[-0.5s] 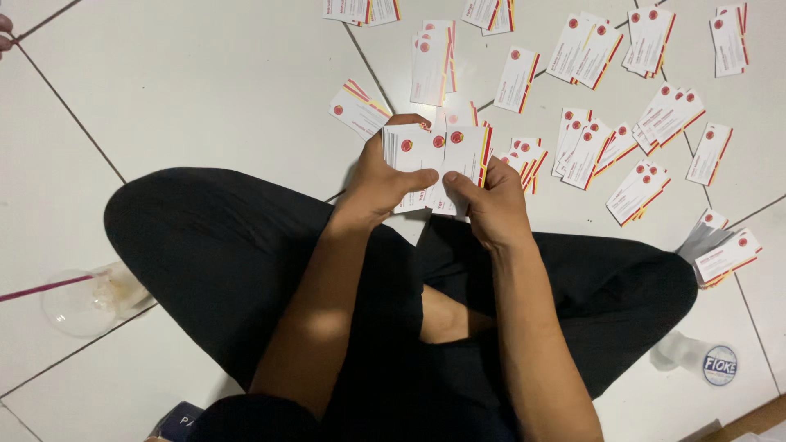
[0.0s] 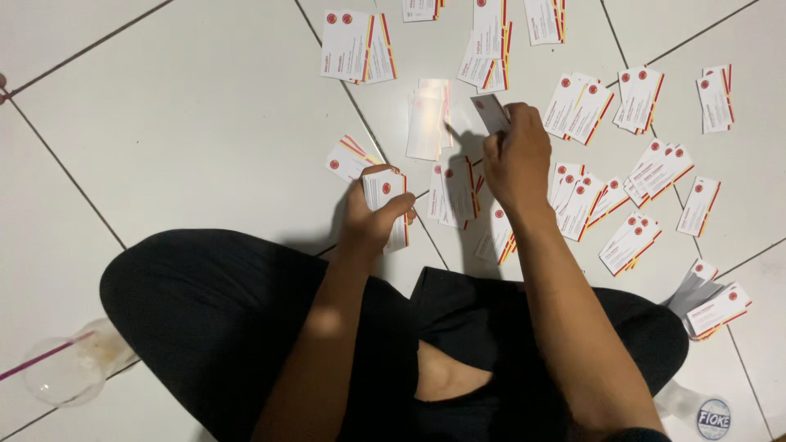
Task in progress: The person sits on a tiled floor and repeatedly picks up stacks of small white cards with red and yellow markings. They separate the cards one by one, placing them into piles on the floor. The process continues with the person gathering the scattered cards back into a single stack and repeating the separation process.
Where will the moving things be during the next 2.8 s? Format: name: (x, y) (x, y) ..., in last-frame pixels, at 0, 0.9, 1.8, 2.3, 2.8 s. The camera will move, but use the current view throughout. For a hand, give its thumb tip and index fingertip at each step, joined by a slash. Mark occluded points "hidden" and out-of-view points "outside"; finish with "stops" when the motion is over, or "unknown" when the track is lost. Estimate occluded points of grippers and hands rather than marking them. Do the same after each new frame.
stack of white cards with red and yellow markings: (387, 206) (424, 212) (412, 215) (415, 210) (438, 265)
white card with red and yellow markings: (491, 115) (511, 137) stops
white card with red and yellow markings: hidden (452, 212) (488, 33) (491, 54) hidden
left hand: (412, 205)/(399, 181) (461, 264)/(440, 169) (419, 236)/(434, 195) (443, 224)/(434, 181) (443, 285)/(449, 236)
right hand: (498, 147)/(505, 126) (455, 223)/(456, 182) (492, 63)/(506, 44) (443, 203)/(447, 175) (460, 267)/(466, 257)

